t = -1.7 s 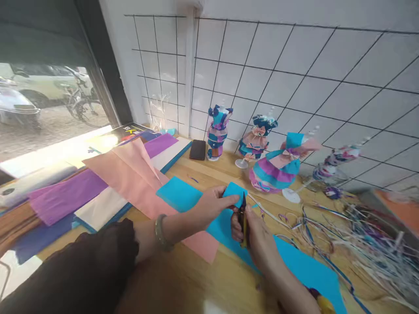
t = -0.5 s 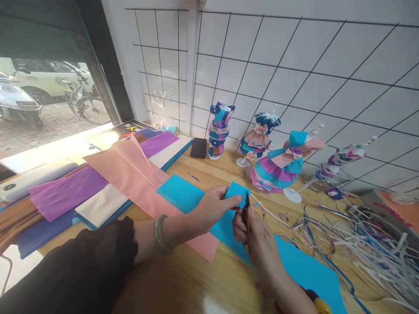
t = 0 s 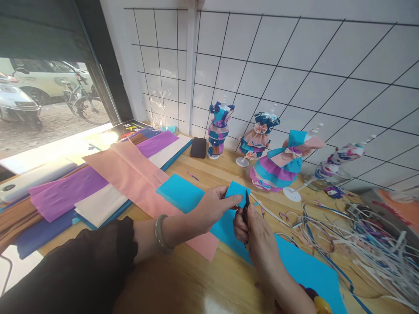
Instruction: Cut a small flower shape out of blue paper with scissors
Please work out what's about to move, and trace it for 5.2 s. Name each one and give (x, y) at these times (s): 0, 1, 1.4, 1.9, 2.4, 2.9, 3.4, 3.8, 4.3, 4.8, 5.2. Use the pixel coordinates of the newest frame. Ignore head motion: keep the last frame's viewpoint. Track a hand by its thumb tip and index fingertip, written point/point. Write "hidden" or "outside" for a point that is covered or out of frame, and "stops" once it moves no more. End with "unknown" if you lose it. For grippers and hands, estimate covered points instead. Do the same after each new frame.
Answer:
left hand: (245, 199)/(240, 203) (244, 197)/(240, 201) (242, 197)/(240, 201) (241, 197)/(238, 202) (243, 200)/(241, 203) (241, 201)/(237, 203) (238, 203)/(238, 203) (237, 202)/(233, 202) (236, 201)/(225, 201) (237, 199)/(233, 196) (236, 198)/(236, 191)

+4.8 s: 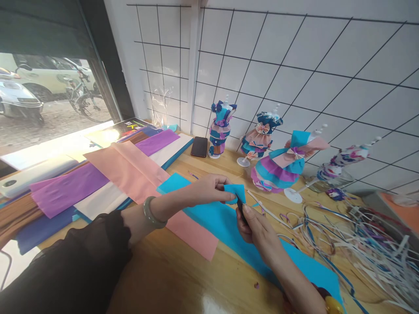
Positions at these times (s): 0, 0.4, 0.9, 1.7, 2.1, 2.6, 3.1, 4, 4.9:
small blue paper piece: (235, 193) (235, 193) (236, 194) (237, 197) (236, 198) (237, 199) stops
black and yellow snip scissors: (242, 213) (241, 213) (242, 212) (243, 214) (242, 214) (245, 214) (246, 216) (247, 218) (249, 221)
left hand: (237, 199)/(233, 196) (236, 198)/(236, 191) (238, 200)/(239, 187) (239, 201)/(240, 186) (240, 199)/(239, 184) (240, 199)/(238, 186) (241, 202)/(240, 186) stops
right hand: (242, 205)/(239, 221) (241, 204)/(238, 221) (242, 204)/(238, 220) (243, 201)/(242, 222) (241, 202)/(240, 221) (244, 202)/(248, 227) stops

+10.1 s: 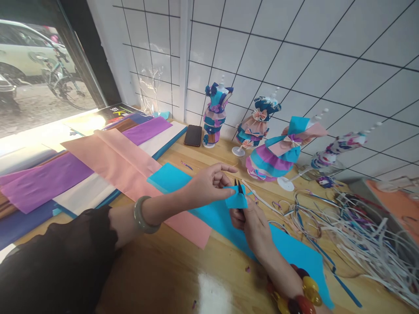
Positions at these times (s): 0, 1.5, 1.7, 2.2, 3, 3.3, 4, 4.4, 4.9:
small blue paper piece: (236, 198) (230, 196) (229, 196) (228, 194) (228, 190) stops
black and yellow snip scissors: (242, 208) (240, 203) (239, 202) stops
left hand: (238, 194)/(237, 173) (235, 191)/(235, 169) (234, 191)/(234, 168) (233, 188)/(232, 166) (236, 190)/(233, 170) stops
right hand: (244, 195)/(244, 217) (242, 196)/(245, 215) (241, 196)/(241, 216) (240, 195)/(241, 217) (242, 194)/(240, 215) (242, 195)/(240, 217) (241, 195)/(239, 217) (240, 196)/(239, 217) (240, 197)/(230, 208)

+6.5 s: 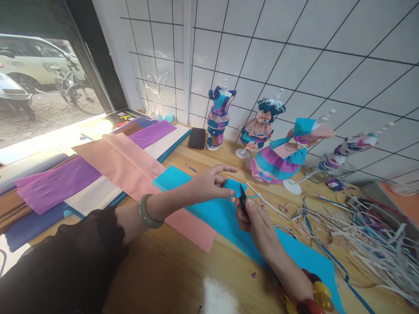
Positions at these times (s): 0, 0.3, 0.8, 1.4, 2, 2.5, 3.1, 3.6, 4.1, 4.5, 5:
left hand: (238, 194)/(239, 173) (237, 192)/(238, 172) (236, 191)/(235, 169) (234, 187)/(234, 164) (234, 186)/(233, 163) (233, 187)/(234, 164) (234, 191)/(235, 170) (236, 197)/(237, 174) stops

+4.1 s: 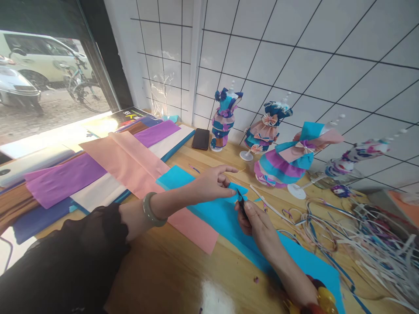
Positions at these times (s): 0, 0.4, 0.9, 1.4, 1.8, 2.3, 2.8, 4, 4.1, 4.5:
small blue paper piece: (236, 193) (237, 195) (235, 196) (238, 197) (238, 197) (241, 197) (243, 197) stops
left hand: (238, 194)/(239, 172) (239, 197)/(240, 175) (240, 197)/(240, 175) (241, 198)/(240, 175) (241, 196)/(240, 175) (242, 198)/(240, 178) (245, 198)/(240, 180) (244, 201)/(241, 184) stops
right hand: (245, 202)/(238, 212) (245, 202)/(240, 213) (245, 202)/(239, 215) (246, 201)/(247, 223) stops

